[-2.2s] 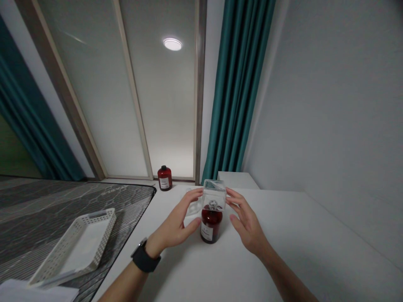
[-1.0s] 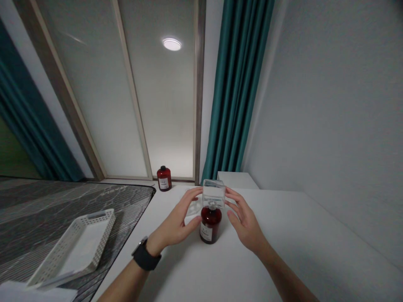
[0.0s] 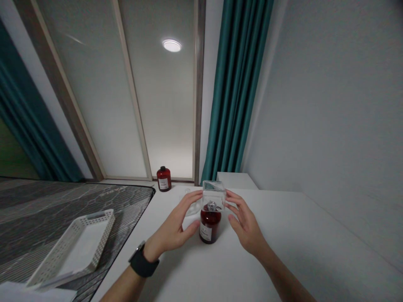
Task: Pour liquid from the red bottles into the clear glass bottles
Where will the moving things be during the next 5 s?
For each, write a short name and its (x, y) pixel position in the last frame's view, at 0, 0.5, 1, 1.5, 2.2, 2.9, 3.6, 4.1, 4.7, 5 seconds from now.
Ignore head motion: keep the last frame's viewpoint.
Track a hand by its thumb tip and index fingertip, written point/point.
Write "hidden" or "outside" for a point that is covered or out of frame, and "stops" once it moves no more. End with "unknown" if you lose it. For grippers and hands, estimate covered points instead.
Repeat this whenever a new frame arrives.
clear square bottle: (213, 195) (213, 196) (212, 192) (211, 195) (204, 196) (198, 198) (189, 201) (188, 205) (197, 210) (203, 218)
red bottle with white label: (210, 225) (210, 225) (210, 225) (210, 225) (209, 224) (210, 224) (215, 219) (213, 204) (214, 199) (213, 199)
left hand: (200, 219)/(204, 197) (199, 218)/(205, 196) (201, 205)/(205, 188) (200, 207)/(204, 191) (198, 207)/(197, 192) (194, 208)/(191, 190) (184, 206)/(180, 190) (186, 209)/(182, 193) (195, 219)/(193, 199) (200, 227)/(200, 206)
right hand: (230, 213)/(225, 202) (230, 212)/(225, 201) (225, 205)/(222, 189) (221, 208)/(219, 192) (214, 212)/(212, 193) (209, 223)/(212, 196) (216, 219)/(222, 194) (213, 201)/(220, 183) (217, 203)/(224, 185) (229, 218)/(225, 203)

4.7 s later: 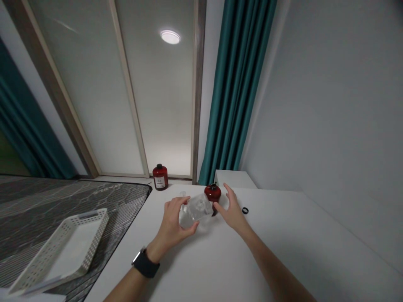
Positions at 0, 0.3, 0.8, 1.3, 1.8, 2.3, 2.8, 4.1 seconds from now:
clear square bottle: (195, 211) (201, 218) (206, 224) (209, 225) (207, 226) (206, 226) (210, 227) (211, 228)
left hand: (192, 220)/(191, 199) (198, 228)/(198, 206) (191, 222)/(194, 208) (182, 210)/(179, 202) (180, 205)/(180, 197) (205, 238)/(206, 213) (203, 236)/(208, 216) (205, 237)/(209, 216)
right hand: (216, 202)/(223, 184) (228, 218)/(224, 203) (216, 232)/(219, 202) (214, 231)/(217, 203) (213, 234)/(214, 206) (213, 234)/(215, 206) (228, 216)/(224, 205) (237, 212)/(235, 203)

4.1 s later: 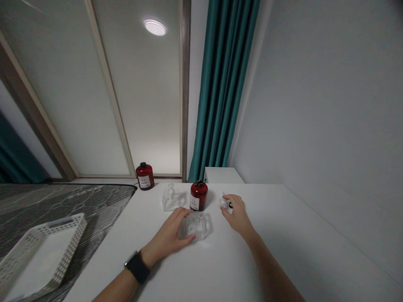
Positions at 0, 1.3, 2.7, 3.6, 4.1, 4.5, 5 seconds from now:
clear pump cap: (224, 202) (206, 221) (202, 220) stops
left hand: (191, 235)/(195, 213) (198, 243)/(199, 216) (198, 244)/(200, 218) (196, 239)/(197, 217) stops
right hand: (223, 207)/(221, 199) (203, 221)/(199, 220) (204, 226)/(201, 205) (203, 228)/(205, 200) (207, 228)/(204, 200) (205, 224)/(204, 201) (204, 226)/(202, 203)

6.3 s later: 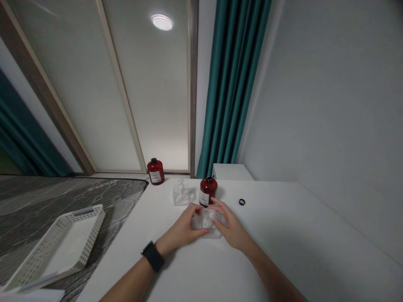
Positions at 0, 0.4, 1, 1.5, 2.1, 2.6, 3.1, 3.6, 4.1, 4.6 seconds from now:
clear square bottle: (208, 224) (207, 223) (208, 223) (207, 224) (197, 219) (180, 207) stops
red bottle with white label: (208, 192) (208, 192) (208, 192) (208, 192) (208, 192) (208, 192) (208, 192) (208, 192) (209, 192) (208, 211)
clear pump cap: (211, 214) (211, 213) (211, 214) (210, 214) (199, 210) (180, 198) (177, 198) stops
left hand: (206, 231)/(207, 210) (206, 229)/(205, 212) (207, 231)/(205, 214) (206, 232)/(204, 214) (192, 225)/(193, 207) (172, 213)/(173, 201) (168, 195)/(169, 186) (206, 205)/(207, 186) (213, 189)/(209, 178) (211, 211)/(209, 194)
right hand: (212, 220)/(210, 199) (211, 218)/(213, 199) (210, 218)/(212, 199) (212, 219)/(212, 197) (210, 221)/(210, 200) (209, 224)/(205, 206) (212, 221)/(205, 209) (229, 206)/(224, 197) (241, 201)/(238, 194) (240, 204)/(239, 194)

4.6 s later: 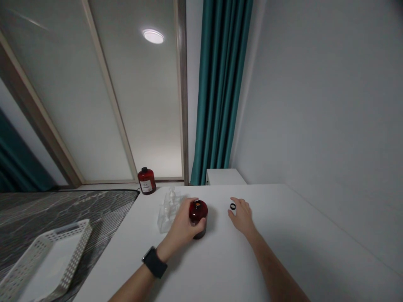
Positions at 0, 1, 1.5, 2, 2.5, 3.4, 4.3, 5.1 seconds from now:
red bottle with white label: (198, 218) (198, 225) (197, 226) (200, 226) stops
small black cap: (233, 206) (223, 207) (216, 208) (206, 205) (199, 210) stops
left hand: (201, 218)/(199, 201) (199, 227)/(199, 207) (197, 226)/(197, 207) (196, 227)/(196, 211) stops
right hand: (231, 209)/(230, 199) (225, 212)/(218, 204) (214, 210)/(211, 206) (209, 208)/(210, 207) (201, 213)/(198, 211) (204, 216)/(199, 212) (205, 217)/(200, 214) (206, 217)/(200, 211)

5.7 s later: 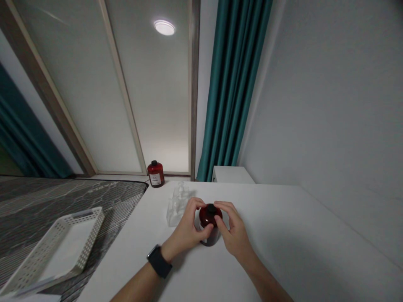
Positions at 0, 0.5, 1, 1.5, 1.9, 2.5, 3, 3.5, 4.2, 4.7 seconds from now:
left hand: (209, 224)/(207, 209) (212, 216)/(211, 208) (210, 212)/(213, 208) (209, 213)/(209, 210) (212, 216)/(208, 211) (210, 214)/(209, 211) (207, 221)/(206, 209) (207, 220)/(205, 207) (208, 220)/(205, 210) (212, 228)/(213, 208)
right hand: (218, 215)/(213, 207) (219, 212)/(214, 201) (219, 210)/(213, 201) (215, 221)/(211, 202) (215, 222)/(210, 202) (216, 221)/(212, 198) (220, 211)/(215, 204) (216, 212)/(216, 193) (217, 213)/(216, 201) (220, 214)/(217, 207)

